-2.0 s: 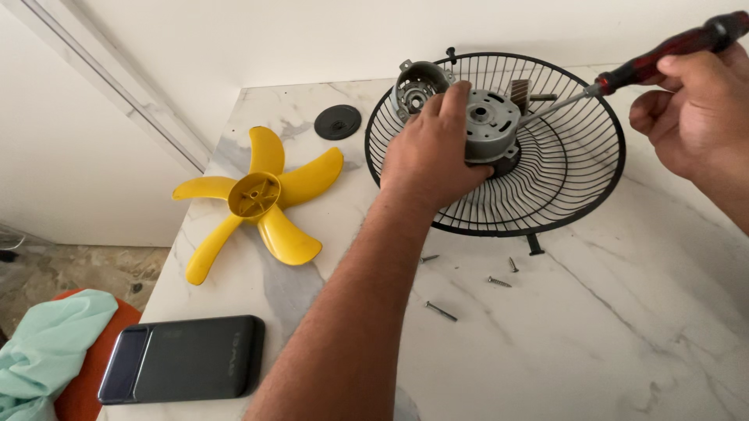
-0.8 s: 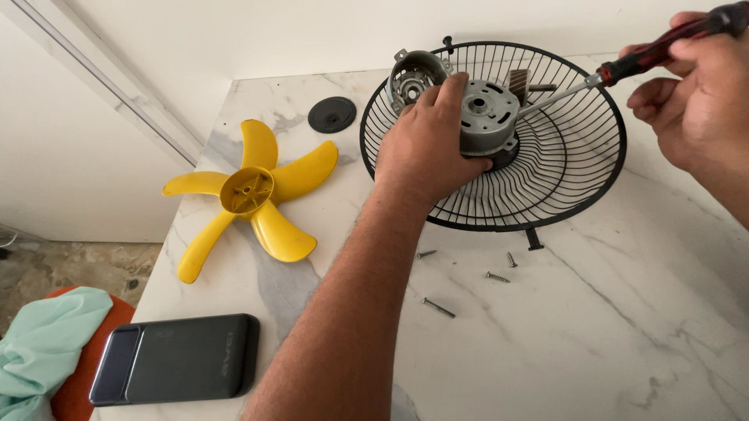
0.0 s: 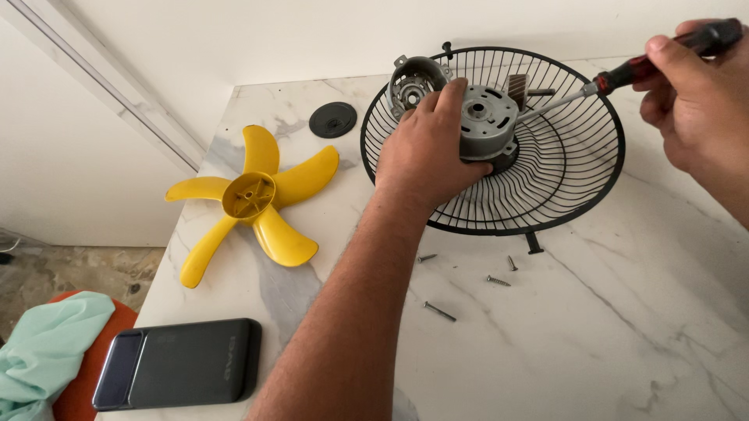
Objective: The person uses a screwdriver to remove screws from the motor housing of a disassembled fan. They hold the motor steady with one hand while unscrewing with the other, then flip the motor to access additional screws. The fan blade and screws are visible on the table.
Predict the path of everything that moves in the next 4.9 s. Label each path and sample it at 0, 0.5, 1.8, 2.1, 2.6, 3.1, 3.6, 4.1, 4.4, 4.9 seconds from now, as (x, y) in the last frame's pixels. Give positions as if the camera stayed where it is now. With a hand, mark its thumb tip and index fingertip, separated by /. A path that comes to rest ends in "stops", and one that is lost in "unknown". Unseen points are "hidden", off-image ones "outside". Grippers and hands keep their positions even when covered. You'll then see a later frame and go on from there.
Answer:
red and black screwdriver: (630, 72) (623, 77) (608, 93) (606, 95) (619, 99) stops
right hand: (668, 49)/(684, 40) (661, 48)/(657, 59) (657, 50)/(651, 69) (668, 64)/(641, 72) (694, 71)/(666, 65) (690, 77)/(663, 73) (686, 71)/(660, 66) (697, 57)/(668, 71) (693, 68)/(670, 61) (693, 50)/(664, 66)

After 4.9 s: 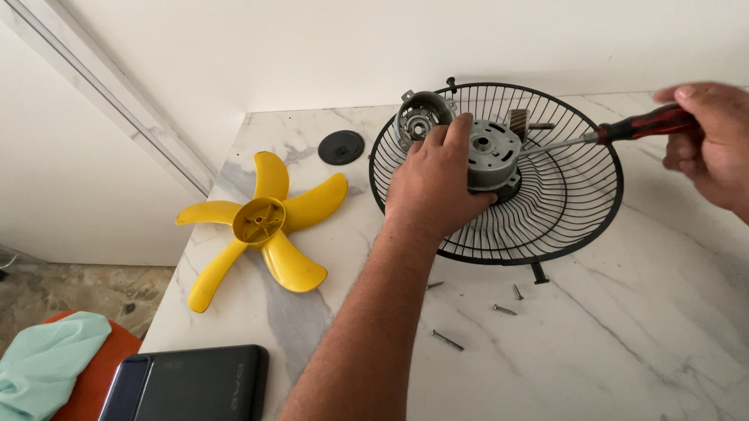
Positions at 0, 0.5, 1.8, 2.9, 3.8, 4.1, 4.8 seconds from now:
right hand: (688, 92)/(660, 104) (682, 95)/(657, 110) (689, 104)/(661, 99) (682, 103)/(662, 108) (683, 106)/(658, 107) (679, 107)/(661, 108) (685, 100)/(667, 106)

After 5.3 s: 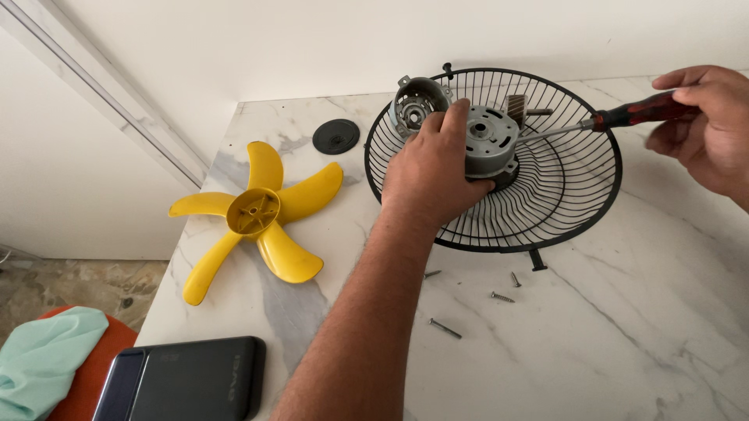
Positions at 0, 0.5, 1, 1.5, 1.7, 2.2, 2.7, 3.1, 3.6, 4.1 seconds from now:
right hand: (683, 92)/(662, 85) (689, 97)/(663, 81) (695, 83)/(659, 86) (699, 73)/(660, 90) (694, 80)/(662, 86) (684, 75)/(654, 91) (687, 92)/(662, 80) (687, 79)/(656, 82) (686, 87)/(656, 91) (674, 97)/(655, 93)

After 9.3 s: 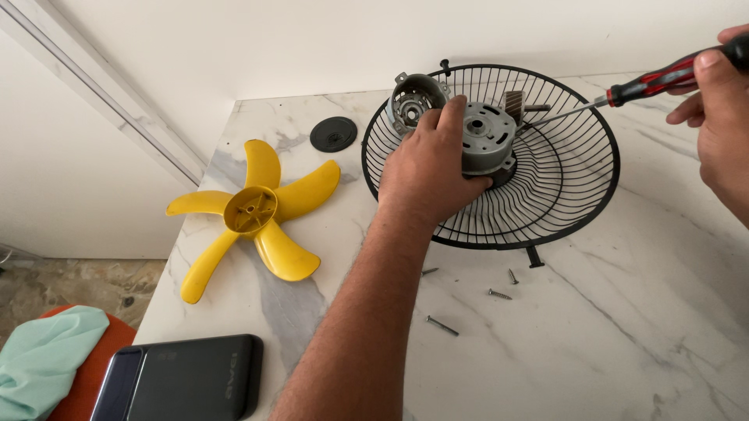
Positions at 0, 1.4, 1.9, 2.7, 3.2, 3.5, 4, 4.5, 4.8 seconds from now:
right hand: (725, 73)/(713, 65) (719, 78)/(708, 65) (724, 73)/(711, 62) (733, 71)/(720, 56) (727, 78)/(714, 64) (717, 79)/(707, 68) (727, 81)/(716, 65) (734, 73)/(727, 50) (724, 78)/(717, 61)

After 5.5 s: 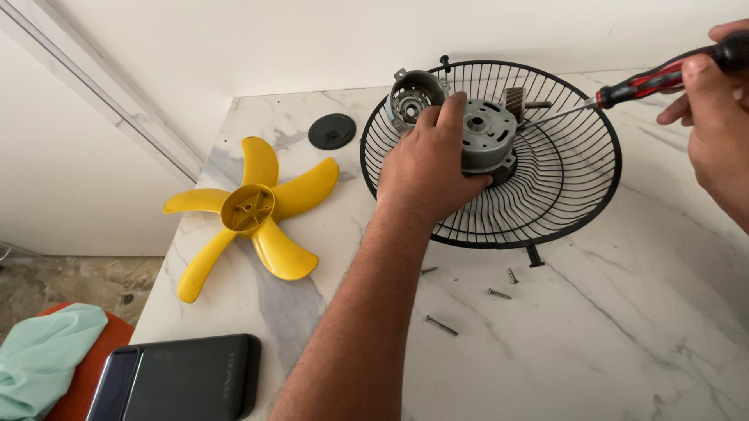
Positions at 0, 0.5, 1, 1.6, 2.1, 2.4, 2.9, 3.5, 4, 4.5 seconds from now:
red and black screwdriver: (632, 89) (642, 83) (639, 86) (645, 81) (634, 90) (635, 100) (641, 100) (630, 105) (635, 103) (645, 95)
right hand: (704, 72)/(704, 57) (718, 79)/(719, 53) (719, 80)/(716, 56) (719, 76)/(716, 61) (705, 83)/(711, 56) (692, 84)/(702, 68) (710, 92)/(707, 84) (694, 91)/(697, 86) (698, 86)/(701, 84) (711, 93)/(707, 81)

